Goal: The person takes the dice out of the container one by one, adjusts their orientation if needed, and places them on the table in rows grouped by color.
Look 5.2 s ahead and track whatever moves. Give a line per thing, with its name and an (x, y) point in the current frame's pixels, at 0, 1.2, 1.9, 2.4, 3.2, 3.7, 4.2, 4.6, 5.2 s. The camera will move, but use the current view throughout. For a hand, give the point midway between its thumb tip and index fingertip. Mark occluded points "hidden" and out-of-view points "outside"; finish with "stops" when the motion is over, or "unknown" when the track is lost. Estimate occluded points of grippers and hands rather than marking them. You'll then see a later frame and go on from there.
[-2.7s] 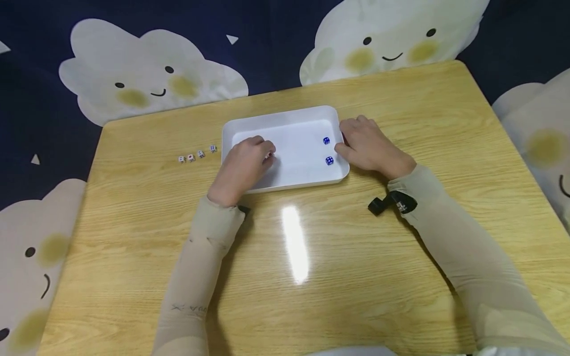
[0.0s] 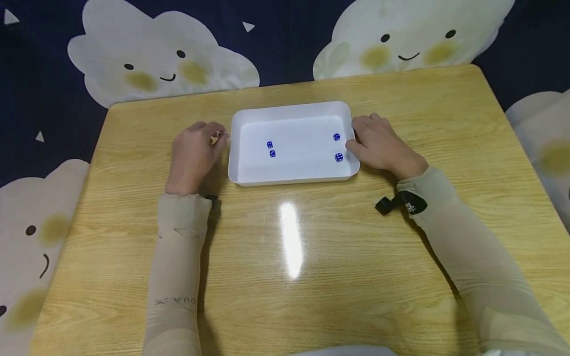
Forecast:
white die with red and blue pips: (215, 139) (187, 142) (175, 144) (172, 144) (178, 147) stops
left hand: (226, 134) (198, 135) (188, 137) (184, 139) (184, 144) (185, 145) (181, 143) (181, 138) (188, 132)

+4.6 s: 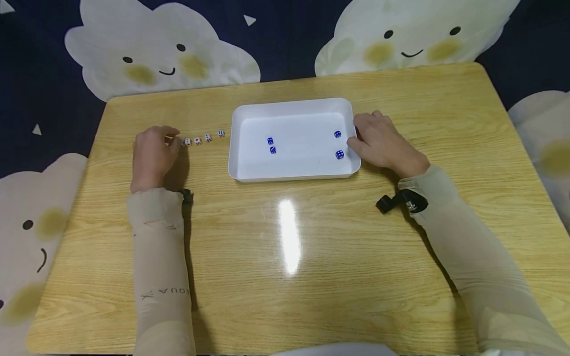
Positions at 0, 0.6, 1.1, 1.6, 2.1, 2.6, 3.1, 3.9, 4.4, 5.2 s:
left hand: (180, 134) (188, 128) (207, 128) (221, 129) (256, 133) (274, 141) (279, 143) (275, 151) stops

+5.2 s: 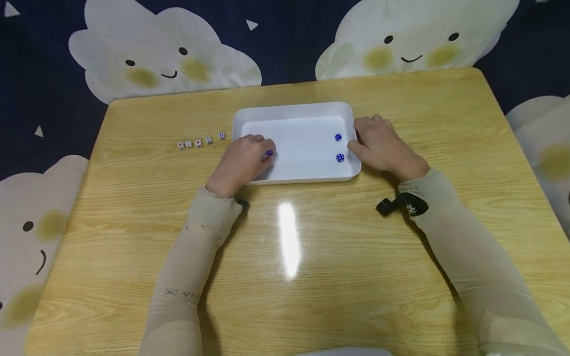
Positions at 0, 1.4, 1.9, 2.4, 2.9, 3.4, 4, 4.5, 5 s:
blue die with white pips: (269, 153) (250, 142) (240, 138) (234, 138) (230, 137) (226, 136) (224, 137) (221, 137) (222, 141)
left hand: (274, 153) (256, 143) (246, 140) (241, 139) (235, 138) (232, 139) (229, 138) (227, 140) (226, 143)

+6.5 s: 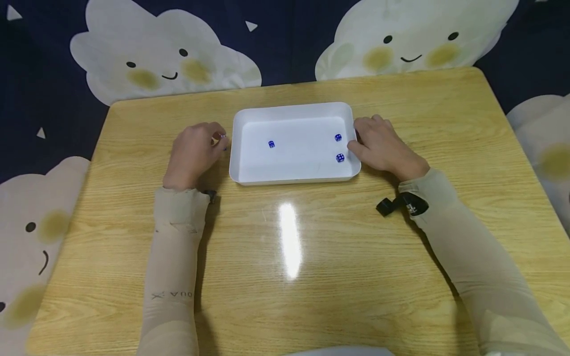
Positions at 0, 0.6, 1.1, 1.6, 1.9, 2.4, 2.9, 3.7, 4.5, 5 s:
blue die with white pips: (272, 144) (272, 144) (273, 144) (274, 143) (272, 144) (268, 143) (248, 135) (219, 132) hidden hidden
left hand: (227, 137) (263, 136) (281, 134) (276, 146) (273, 146) (271, 144) (254, 136) (224, 134) (218, 145) (219, 150)

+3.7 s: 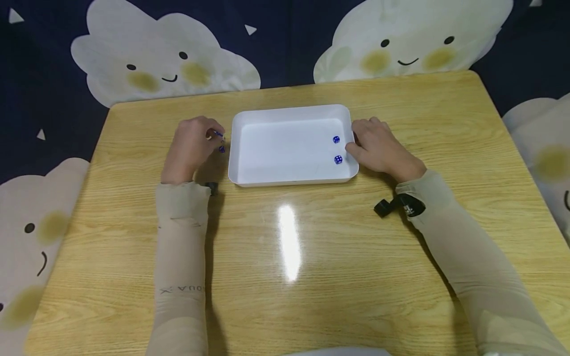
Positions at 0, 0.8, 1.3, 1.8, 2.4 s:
blue die with white pips: (218, 133) hidden hidden (214, 149) (215, 151)
left hand: (222, 135) (217, 146) (218, 151) (216, 148) (222, 134)

